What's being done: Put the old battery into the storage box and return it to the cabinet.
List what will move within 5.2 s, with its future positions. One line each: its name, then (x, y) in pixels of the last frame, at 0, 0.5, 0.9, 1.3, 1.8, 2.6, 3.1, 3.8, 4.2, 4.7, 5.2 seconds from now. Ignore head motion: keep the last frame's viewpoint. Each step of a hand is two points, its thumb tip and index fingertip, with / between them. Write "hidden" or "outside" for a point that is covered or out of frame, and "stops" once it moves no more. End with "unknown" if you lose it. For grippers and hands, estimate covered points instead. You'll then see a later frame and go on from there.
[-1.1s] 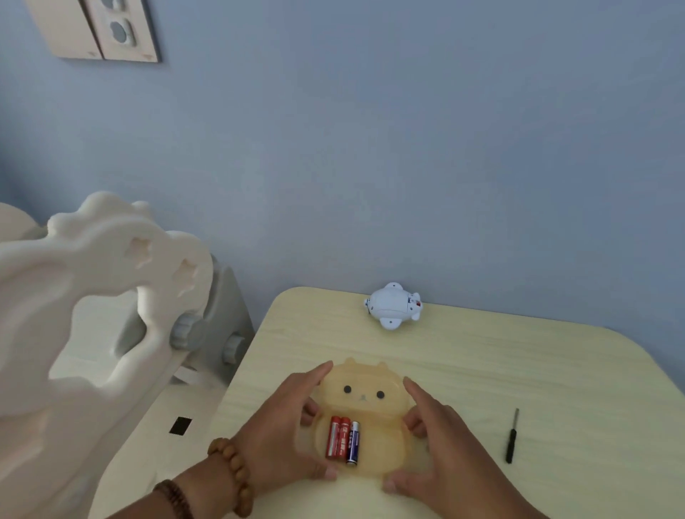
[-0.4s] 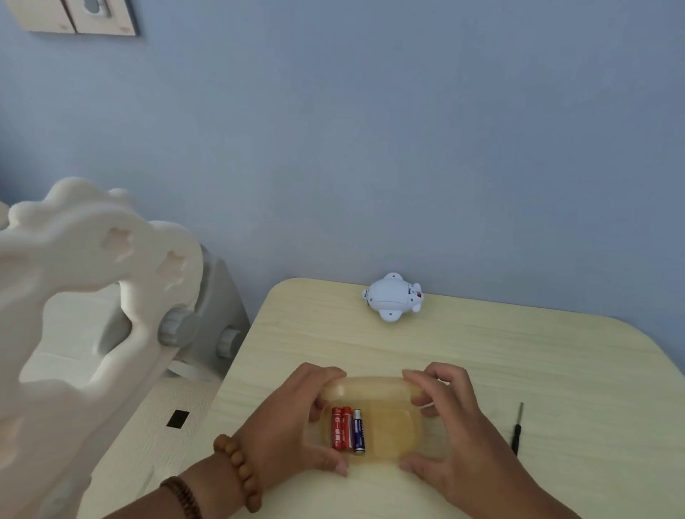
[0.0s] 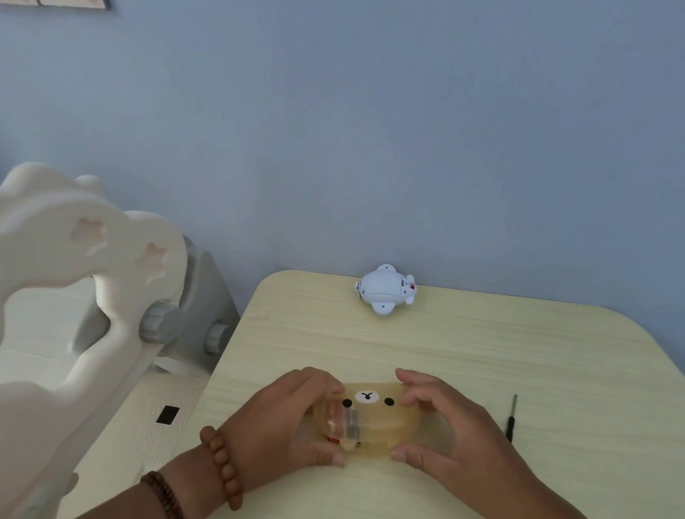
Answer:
small black screwdriver: (511, 422) (511, 422) (511, 422) (511, 422) (493, 415) hidden hidden hidden hidden hidden hidden
left hand: (350, 463)/(347, 388) (348, 454)/(346, 390) (351, 452)/(345, 394) (356, 468)/(355, 365) (353, 447)/(348, 403) unknown
right hand: (389, 458)/(397, 403) (384, 470)/(383, 389) (382, 465)/(382, 391) (370, 487)/(389, 365) (484, 444)/(504, 464) unknown

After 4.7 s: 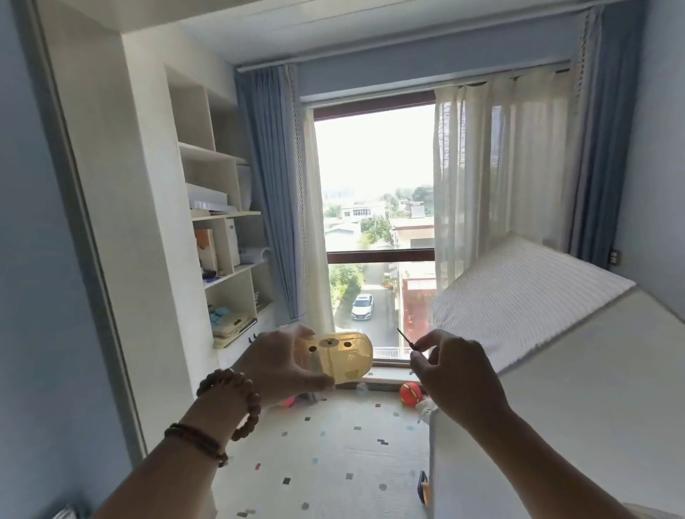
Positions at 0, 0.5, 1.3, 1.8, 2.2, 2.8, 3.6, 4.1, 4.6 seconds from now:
translucent yellow bear-face storage box: (335, 357) (309, 314) (286, 266) (282, 255) (267, 253) (249, 255) (243, 261) stops
small black screwdriver: (411, 344) (360, 300) (314, 262) (306, 253) (287, 250) (253, 255) (247, 261) stops
left hand: (336, 383)/(318, 331) (309, 326)/(298, 298) (286, 271)/(282, 261) (283, 260)/(278, 253) (270, 256)/(263, 252) (252, 258)/(246, 258) (245, 263)/(241, 260) stops
right hand: (410, 354)/(411, 351) (360, 306)/(361, 304) (314, 265)/(314, 265) (306, 255)/(307, 256) (288, 250)/(286, 251) (253, 254)/(251, 255) (247, 259)/(247, 262) stops

